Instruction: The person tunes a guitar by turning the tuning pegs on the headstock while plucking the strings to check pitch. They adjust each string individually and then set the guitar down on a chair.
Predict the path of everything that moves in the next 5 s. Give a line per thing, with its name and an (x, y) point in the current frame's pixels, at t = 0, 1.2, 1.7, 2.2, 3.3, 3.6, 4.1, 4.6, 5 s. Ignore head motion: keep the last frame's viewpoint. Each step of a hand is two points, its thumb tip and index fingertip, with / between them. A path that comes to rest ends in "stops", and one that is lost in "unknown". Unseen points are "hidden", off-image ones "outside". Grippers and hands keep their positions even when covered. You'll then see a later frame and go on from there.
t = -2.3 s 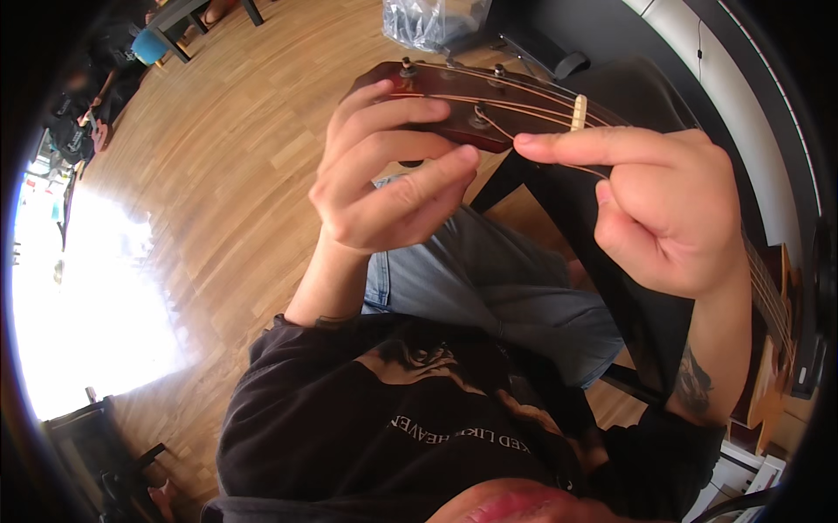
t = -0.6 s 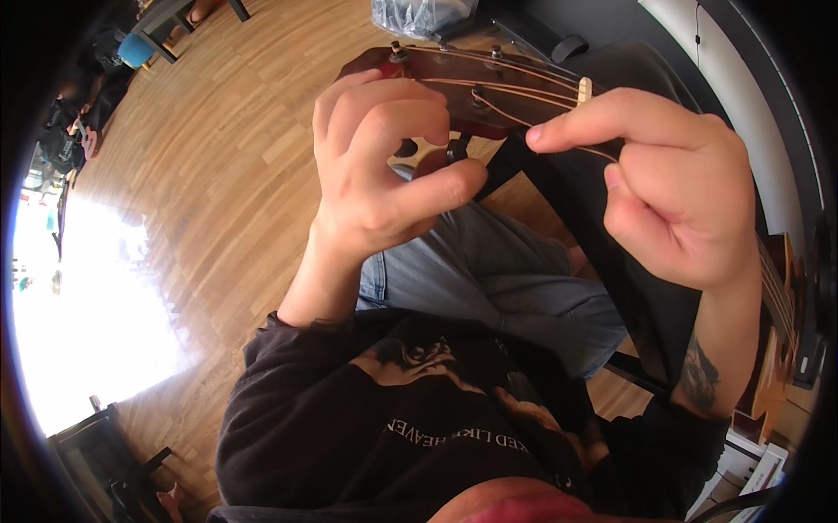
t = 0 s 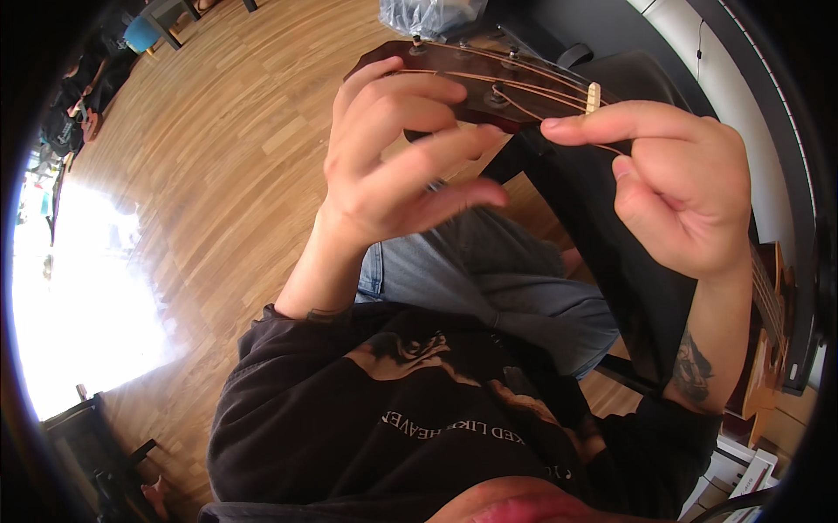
left hand: (489, 172)/(478, 141) (471, 153)/(485, 139) (473, 157)/(481, 153) (469, 164)/(493, 159) (489, 147)/(472, 119) (455, 158)/(484, 138) (468, 174)/(484, 155) (486, 182)/(498, 167) (463, 147)/(475, 143)

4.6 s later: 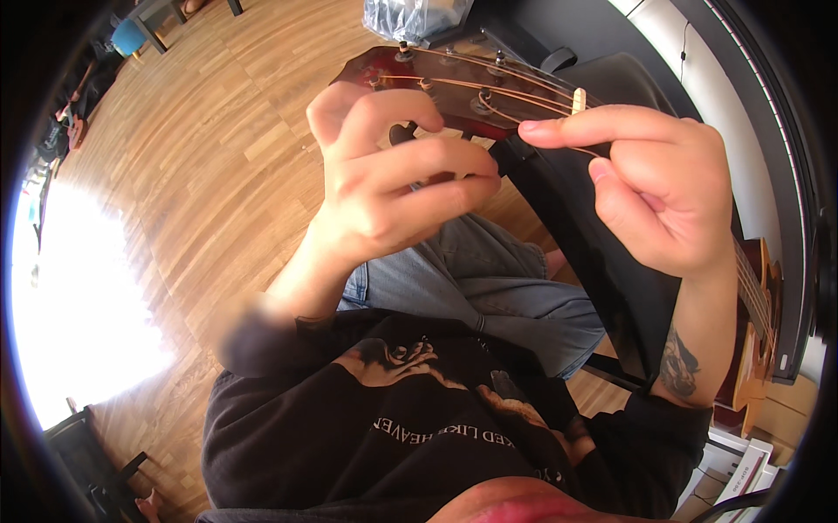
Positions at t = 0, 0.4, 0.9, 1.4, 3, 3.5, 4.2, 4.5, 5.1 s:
left hand: (471, 188)/(484, 173) (449, 153)/(461, 149) (472, 167)/(463, 137) (465, 156)/(464, 147) (453, 151)/(451, 135) (467, 153)/(454, 141) (465, 152)/(468, 139) (461, 164)/(466, 147) (463, 157)/(469, 99)
right hand: (611, 164)/(644, 197) (611, 166)/(645, 202) (611, 155)/(651, 194) (589, 136)/(657, 197) (581, 131)/(654, 192) stops

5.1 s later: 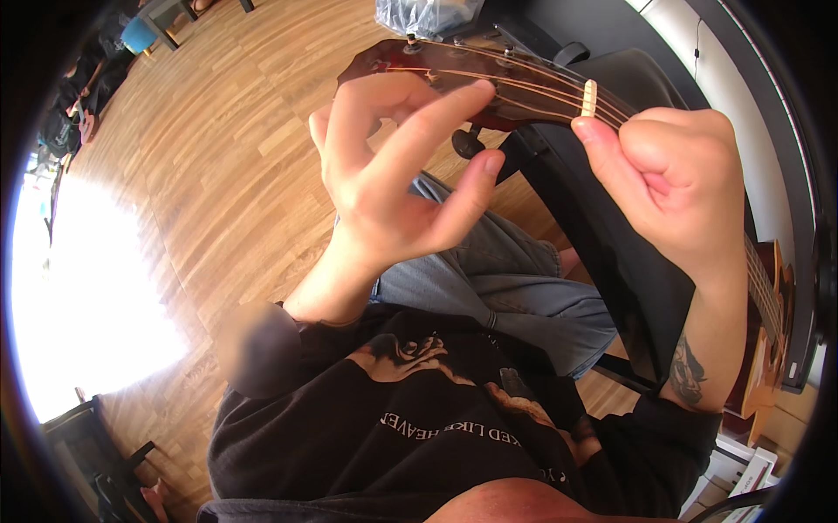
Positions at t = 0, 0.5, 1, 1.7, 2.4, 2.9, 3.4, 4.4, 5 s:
left hand: (473, 151)/(477, 93) (473, 143)/(478, 93) (487, 155)/(467, 117) (438, 140)/(443, 122) (453, 144)/(465, 129) (446, 141)/(447, 121) (472, 154)/(470, 131) (471, 147)/(478, 134) (468, 149)/(476, 143)

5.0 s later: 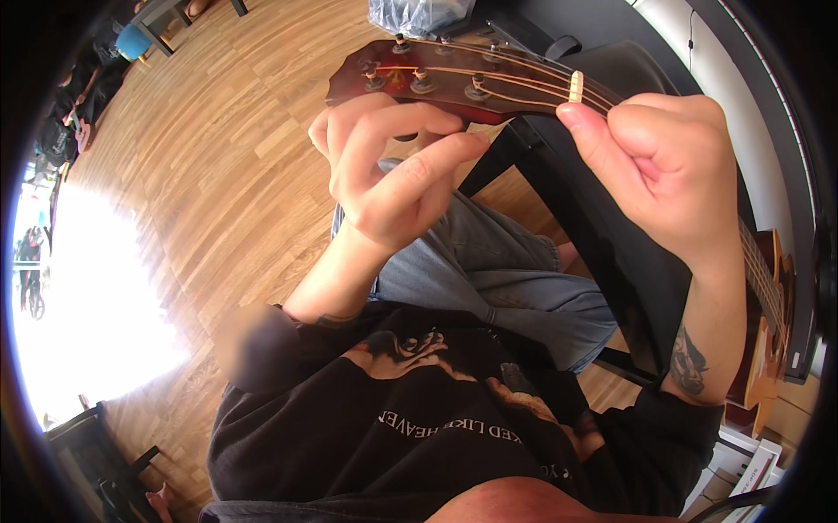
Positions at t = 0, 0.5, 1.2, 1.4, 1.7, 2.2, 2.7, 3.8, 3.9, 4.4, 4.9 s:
left hand: (460, 143)/(466, 135) (453, 158)/(476, 151) (436, 146)/(471, 135) (455, 148)/(462, 117) (457, 133)/(445, 121) (473, 151)/(434, 135) (451, 156)/(465, 145) (450, 150)/(438, 138) (449, 143)/(448, 130) (464, 163)/(442, 124) (465, 154)/(483, 150)

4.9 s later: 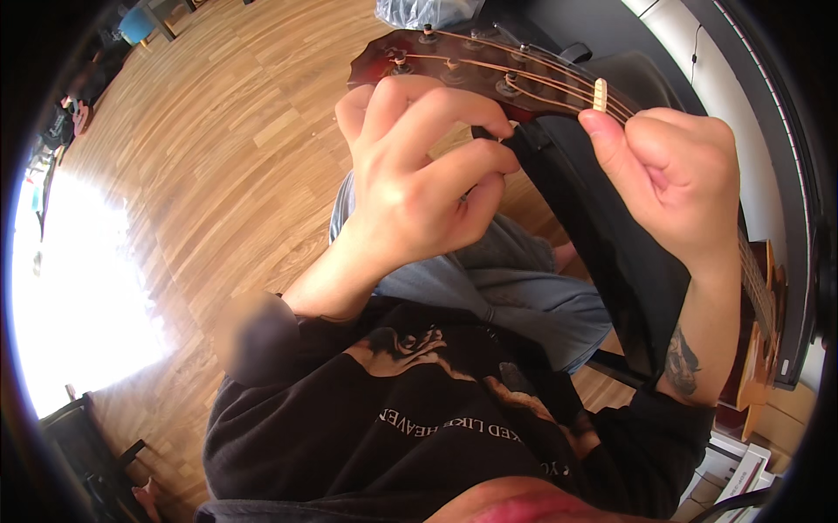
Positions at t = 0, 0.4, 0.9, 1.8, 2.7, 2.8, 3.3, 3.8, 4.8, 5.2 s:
left hand: (479, 149)/(499, 146) (462, 146)/(494, 140) (459, 145)/(492, 135) (491, 144)/(485, 125) (447, 123)/(479, 117) (451, 127)/(485, 123) (448, 123)/(484, 126) (487, 130)/(470, 110) (494, 145)/(483, 132) (494, 132)/(462, 128)
right hand: (590, 118)/(649, 169) (584, 115)/(647, 168) (581, 114)/(656, 172) (579, 111)/(655, 169) stops

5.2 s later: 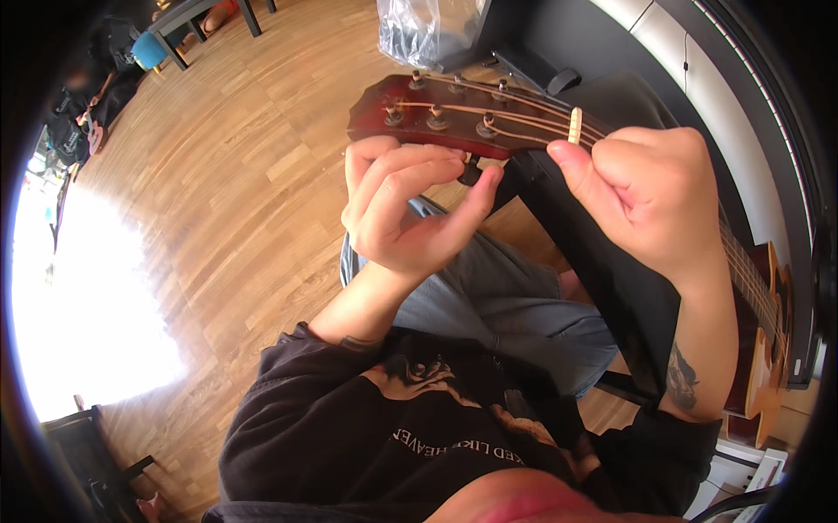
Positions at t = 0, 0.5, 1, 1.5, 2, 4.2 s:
left hand: (488, 171)/(456, 171) (488, 241)/(510, 249) (471, 194)/(487, 189) (470, 193)/(486, 185) (465, 182)/(480, 171) (460, 199)/(494, 173)
right hand: (559, 147)/(630, 191) (564, 148)/(632, 192) (561, 147)/(628, 190) (555, 149)/(624, 189) (551, 149)/(624, 190) (538, 145)/(610, 184)

